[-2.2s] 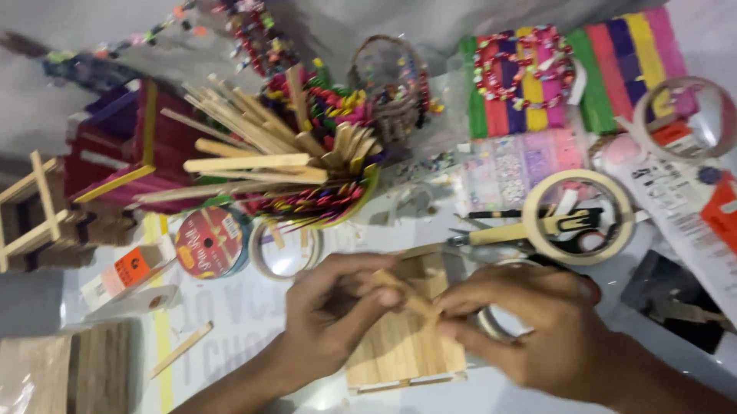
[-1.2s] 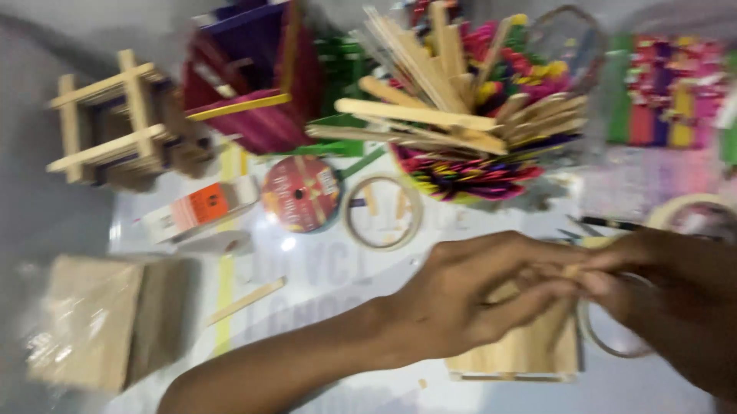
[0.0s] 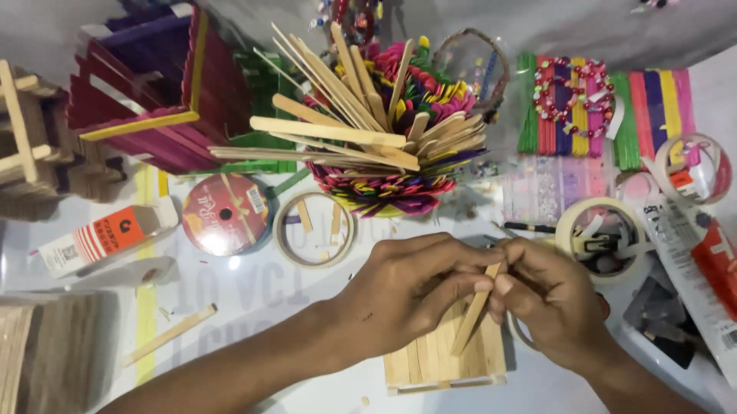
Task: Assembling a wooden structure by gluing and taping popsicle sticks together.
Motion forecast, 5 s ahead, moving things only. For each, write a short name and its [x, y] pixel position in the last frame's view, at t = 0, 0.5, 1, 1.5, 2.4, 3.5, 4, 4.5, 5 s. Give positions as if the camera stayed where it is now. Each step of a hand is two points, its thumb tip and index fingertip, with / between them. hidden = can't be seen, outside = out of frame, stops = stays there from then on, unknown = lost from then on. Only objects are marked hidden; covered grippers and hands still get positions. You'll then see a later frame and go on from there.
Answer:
plain wooden popsicle stick: [474, 310] [472, 326] [478, 338] [468, 327] [485, 342] hidden [324, 332] [303, 340] [303, 340]
small white glue bottle: [124, 276] [124, 276] [124, 276] [124, 276] [124, 276] [124, 276] [124, 276] [124, 276] [397, 351]
left hand: [481, 281]/[497, 254] [491, 275]/[505, 253] [487, 276]/[495, 255] [462, 270]/[459, 246] [488, 286]/[482, 273] [431, 353]/[451, 339] [316, 354]/[313, 316] [145, 289]/[104, 255] [362, 409]/[389, 372]
right hand: [499, 274]/[495, 287] [499, 281]/[480, 286] [504, 287]/[500, 301] [517, 316]/[524, 338] [494, 299]/[496, 293] [540, 395]/[568, 382] [559, 261]/[540, 247] [549, 260]/[538, 255] [505, 382]/[479, 266]

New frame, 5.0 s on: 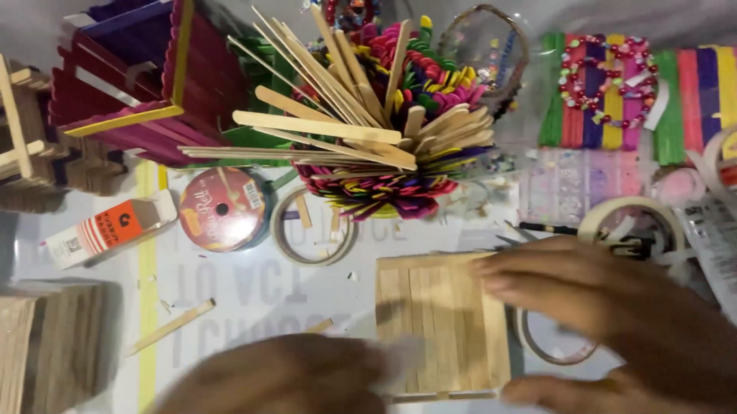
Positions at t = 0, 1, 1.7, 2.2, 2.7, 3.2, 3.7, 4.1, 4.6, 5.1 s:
plain popsicle-stick box: [442, 325] [442, 325] [442, 325] [448, 264] [452, 272] [444, 363] [453, 347] [454, 344] [449, 339] [457, 315]
small white glue bottle: [394, 361] [552, 321] [556, 295] [570, 284] [549, 298] [625, 277] [529, 292] [524, 294] [590, 256] [612, 248]
left hand: outside/[385, 383] [358, 305]/[313, 315] outside/[418, 329] [403, 322]/[412, 278] [403, 343]/[409, 315] [379, 331]/[395, 355] [422, 367]/[382, 312] [419, 325]/[402, 297] [391, 335]/[386, 306] [408, 274]/[404, 259]
right hand: [512, 400]/[487, 273] [533, 314]/[519, 283] [527, 306]/[519, 274] [538, 292]/[544, 265] [526, 302]/[519, 278] [601, 298]/[594, 278] [523, 303]/[505, 284] [513, 309]/[509, 282] [583, 274]/[585, 242] [604, 266]/[603, 232]

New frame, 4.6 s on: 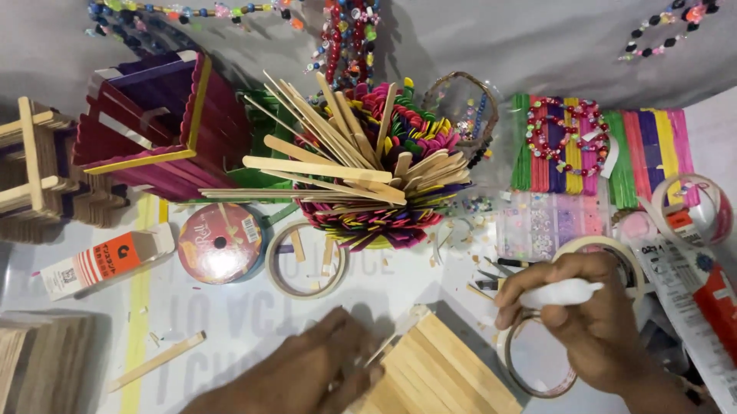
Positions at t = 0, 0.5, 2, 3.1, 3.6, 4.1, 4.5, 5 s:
plain popsicle-stick box: [435, 374] [442, 350] [453, 341] [451, 339] [453, 339] [452, 337] [452, 343] [451, 343]
small white glue bottle: [558, 294] [575, 288] [481, 288] [473, 285] [535, 291] [619, 320] [604, 330] [601, 326]
left hand: [380, 370]/[374, 341] [396, 310]/[393, 295] [407, 298]/[403, 288] [407, 300]/[400, 306] [405, 299]/[405, 278] [407, 298]/[389, 314] [406, 303]/[399, 288] [406, 304]/[396, 306]
right hand: [552, 311]/[554, 282] [568, 304]/[567, 273] [474, 303]/[465, 268] [468, 302]/[455, 260] [530, 305]/[506, 269] [595, 329]/[607, 338] [598, 340]/[583, 316] [597, 337]/[587, 312]

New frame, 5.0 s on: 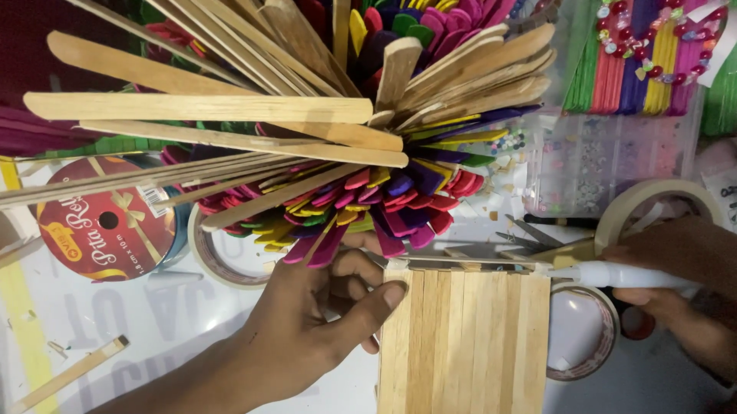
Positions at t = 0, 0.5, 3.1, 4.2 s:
plain popsicle-stick box: [463, 342] [463, 340] [469, 369] [469, 369]
small white glue bottle: [630, 276] [628, 275] hidden outside
translucent pointed glue cap: [174, 279] [174, 279] outside outside
left hand: [400, 292]/[386, 290] [399, 292]/[382, 284] outside unknown
right hand: [625, 289]/[614, 259] [626, 286]/[610, 259] outside/[543, 381] outside/[528, 406]

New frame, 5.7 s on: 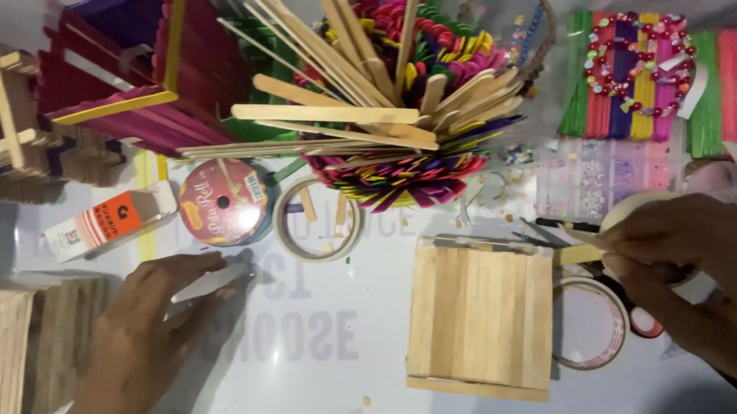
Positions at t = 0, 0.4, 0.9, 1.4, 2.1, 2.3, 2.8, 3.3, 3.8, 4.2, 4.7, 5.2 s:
plain wooden popsicle stick: [587, 239] [585, 247] [554, 315] [544, 283] [516, 251] [506, 247] [489, 251] [487, 250] [479, 246] stops
left hand: [224, 292]/[215, 260] [197, 339]/[138, 297] [523, 347]/[556, 316] [462, 292]/[481, 269] [440, 260]/[453, 244] [429, 258]/[438, 243] [424, 266]/[442, 251] [425, 274]/[418, 231] [432, 271]/[423, 220] [437, 274]/[424, 225] stops
right hand: [610, 260]/[603, 241] [617, 263]/[610, 236] [584, 315]/[577, 308] [571, 307]/[570, 280] [590, 274]/[577, 263] [582, 267]/[573, 257] [526, 272]/[524, 249] [516, 263]/[518, 248] [518, 273]/[516, 245] [514, 267]/[514, 246] stops

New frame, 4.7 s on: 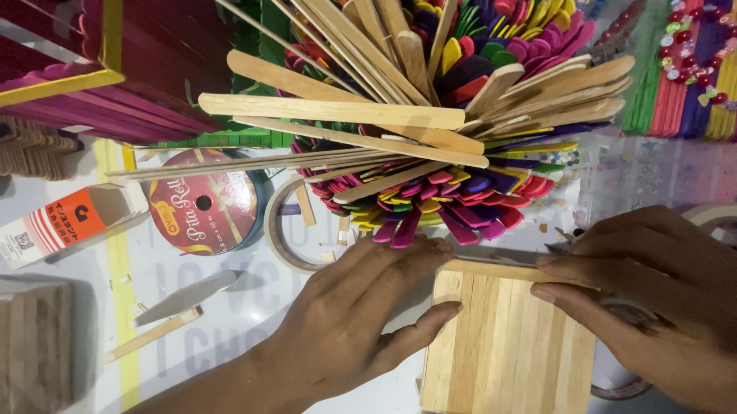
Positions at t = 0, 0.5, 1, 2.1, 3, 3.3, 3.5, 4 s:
plain wooden popsicle stick: [507, 271] [507, 270] [507, 271] [529, 275] stops
left hand: [458, 308]/[443, 254] [458, 308]/[444, 255] [461, 311]/[448, 258] [462, 307]/[458, 272] [459, 309]/[457, 274] [458, 306]/[461, 273] [458, 307]/[458, 272] [437, 301]/[464, 267]
right hand: [544, 289]/[544, 267] [541, 288]/[542, 265] [538, 293]/[541, 269] [574, 315]/[575, 259] [611, 302]/[591, 279] [609, 302]/[595, 282] [610, 307]/[593, 280] [610, 308]/[599, 282]

